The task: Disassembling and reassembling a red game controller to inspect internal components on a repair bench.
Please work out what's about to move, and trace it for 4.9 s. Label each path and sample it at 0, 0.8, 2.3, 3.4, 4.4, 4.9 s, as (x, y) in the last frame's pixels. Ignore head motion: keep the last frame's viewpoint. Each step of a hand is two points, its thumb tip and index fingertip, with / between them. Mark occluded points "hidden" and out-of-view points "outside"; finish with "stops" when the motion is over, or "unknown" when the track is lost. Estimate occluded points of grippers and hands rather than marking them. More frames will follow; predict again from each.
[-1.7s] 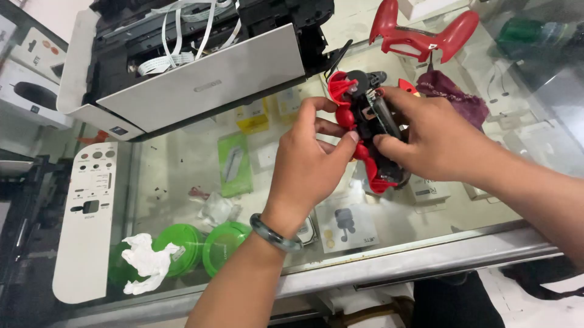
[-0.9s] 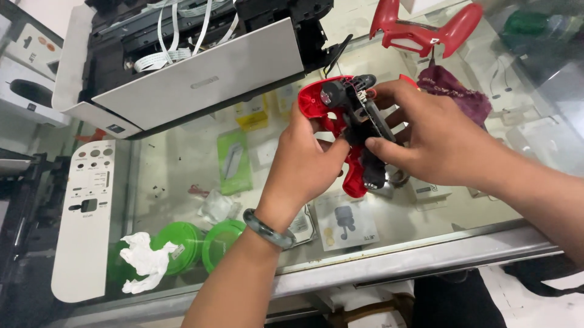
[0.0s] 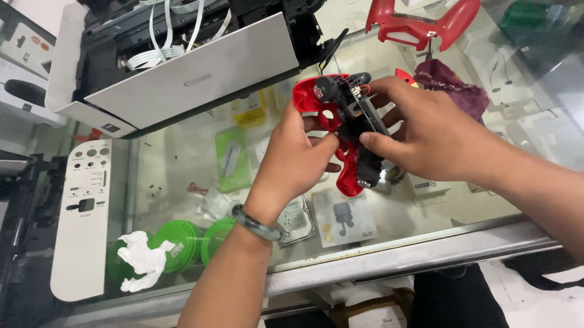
red controller front shell: (339, 137) (341, 136) (360, 147) (365, 149) (349, 121) (362, 135)
black controller internal assembly with circuit board and battery: (362, 126) (363, 123) (371, 125) (376, 126) (380, 97) (379, 107)
left hand: (331, 136)/(327, 92) (322, 130)/(307, 127) (338, 122)/(334, 87) (359, 151)/(344, 90) (334, 117)/(306, 78) (317, 130)/(324, 127)
right hand: (365, 140)/(366, 95) (369, 130)/(368, 103) (360, 154)/(364, 105) (370, 150)/(360, 114) (375, 113)/(368, 71) (375, 121)/(369, 90)

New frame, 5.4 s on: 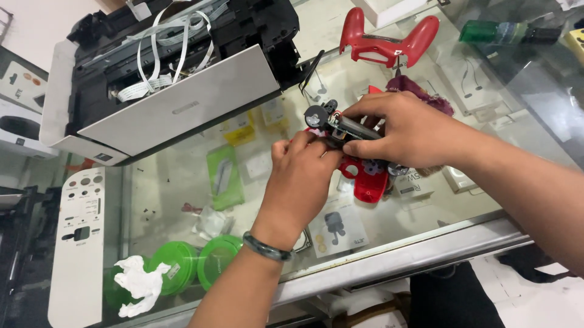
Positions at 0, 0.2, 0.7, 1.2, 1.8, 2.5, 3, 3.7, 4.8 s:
left hand: (326, 162)/(338, 163) (331, 162)/(342, 165) (335, 166)/(337, 172) (329, 158)/(333, 166) (336, 164)/(331, 170) (338, 169)/(333, 171) (333, 170)/(331, 173) (332, 171)/(337, 168) (336, 161)/(336, 163)

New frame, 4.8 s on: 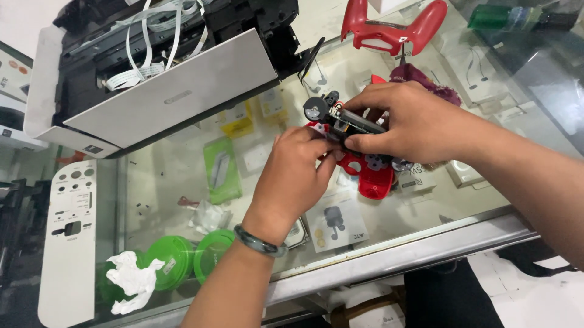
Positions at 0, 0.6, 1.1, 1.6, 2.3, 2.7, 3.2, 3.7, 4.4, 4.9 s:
red controller front shell: (347, 160) (347, 160) (347, 160) (347, 160) (347, 160) (347, 160) (339, 173) (338, 186) (331, 190) (342, 186)
black controller internal assembly with circuit board and battery: (356, 126) (355, 125) (355, 125) (356, 126) (355, 126) (356, 127) (350, 139) (338, 161) (340, 168) (344, 166)
left hand: (335, 153)/(336, 155) (334, 153)/(337, 152) (319, 160)/(336, 160) (321, 170)/(336, 170) (329, 170)/(341, 163) (292, 160)/(321, 151) (300, 203)/(294, 146) (285, 219)/(288, 162) (300, 218)/(300, 153) (301, 202)/(300, 153)
right hand: (353, 139)/(343, 114) (353, 139)/(344, 114) (352, 141)/(344, 114) (352, 141)/(343, 115) (352, 141)/(342, 115) (353, 141)/(343, 114) (347, 157)/(334, 123) (344, 183)/(321, 154) (351, 190)/(332, 158) (350, 190)/(333, 154)

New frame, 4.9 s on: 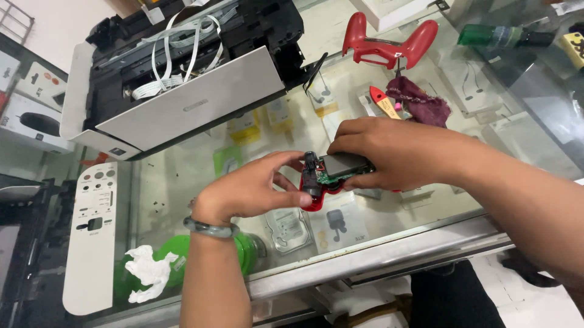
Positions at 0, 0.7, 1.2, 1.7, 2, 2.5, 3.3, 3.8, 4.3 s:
red controller front shell: (343, 186) (353, 183) (354, 186) (354, 185) (346, 171) (327, 136) (324, 128) (307, 161) (301, 189)
black controller internal assembly with circuit board and battery: (345, 168) (345, 167) (346, 168) (347, 166) (343, 149) (324, 112) (319, 99) (301, 131) (305, 154)
left hand: (306, 200)/(305, 156) (304, 208)/(312, 149) (306, 211)/(315, 147) (307, 201)/(311, 157) (302, 175)/(303, 140) (278, 136)/(278, 102) (297, 142)/(257, 78) (278, 175)/(250, 127) (275, 202)/(256, 154)
right hand: (350, 189)/(335, 157) (383, 147)/(381, 134) (402, 170)/(391, 158) (399, 172)/(402, 166) (400, 158)/(371, 138) (373, 121)/(359, 90) (388, 89)/(366, 70) (378, 109)/(347, 101) (403, 140)/(347, 84)

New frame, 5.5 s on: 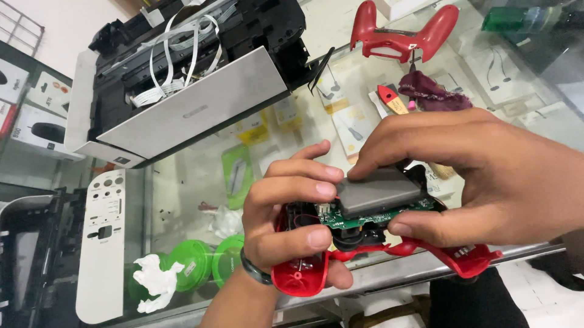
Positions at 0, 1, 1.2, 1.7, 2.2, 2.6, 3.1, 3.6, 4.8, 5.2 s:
red controller front shell: (372, 249) (383, 259) (385, 255) (381, 256) (367, 226) (370, 232) (357, 237) (325, 155) (363, 183) (371, 186)
black controller internal assembly with circuit board and battery: (376, 202) (383, 213) (387, 210) (384, 214) (367, 201) (366, 206) (367, 208) (352, 145) (346, 176) (350, 177)
left hand: (342, 284)/(324, 235) (358, 292)/(347, 251) (365, 289)/(354, 248) (355, 275)/(333, 213) (347, 230)/(331, 177) (346, 244)/(332, 194) (344, 248)/(340, 148) (342, 152)/(324, 114) (324, 193)/(310, 170) (325, 187)/(321, 168)
right hand: (388, 223)/(353, 176) (398, 239)/(355, 185) (396, 240)/(353, 188) (393, 256)/(355, 197) (370, 233)/(345, 187) (375, 203)/(342, 194) (368, 223)/(352, 213) (350, 163)/(336, 130) (388, 185)/(383, 171) (388, 188)/(392, 172)

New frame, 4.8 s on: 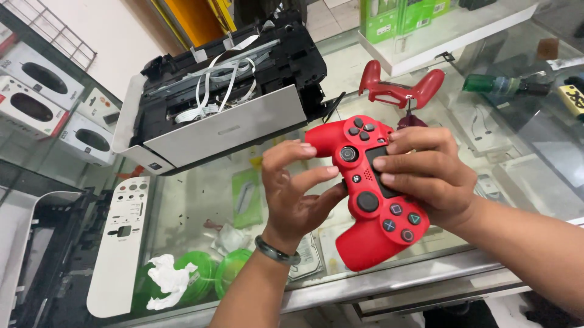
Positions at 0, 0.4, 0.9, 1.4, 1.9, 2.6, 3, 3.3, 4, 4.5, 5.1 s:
red controller front shell: (370, 184) (377, 185) (367, 198) (377, 165) (366, 163) (366, 188) (364, 183) (358, 176) (352, 163) (345, 151) (350, 130)
black controller internal assembly with circuit board and battery: (358, 179) (361, 179) (365, 180) (369, 180) (362, 178) (362, 184) (362, 188) (362, 190) (352, 176) (346, 164) (351, 144)
left hand: (341, 190)/(331, 172) (342, 185)/(341, 169) (341, 198)/(347, 168) (358, 186)/(329, 170) (340, 184)/(311, 173) (313, 222)/(317, 228) (341, 203)/(311, 215) (337, 196)/(301, 201) (337, 184)/(300, 181) (332, 170)/(298, 164) (347, 157)/(309, 122)
right hand: (389, 188)/(386, 177) (389, 189)/(392, 177) (385, 196)/(383, 188) (371, 190)/(393, 152) (381, 185)/(400, 136) (411, 204)/(412, 170) (381, 198)/(385, 164) (378, 196)/(386, 158) (362, 186)/(378, 141) (356, 174)/(366, 126) (360, 149)/(365, 117)

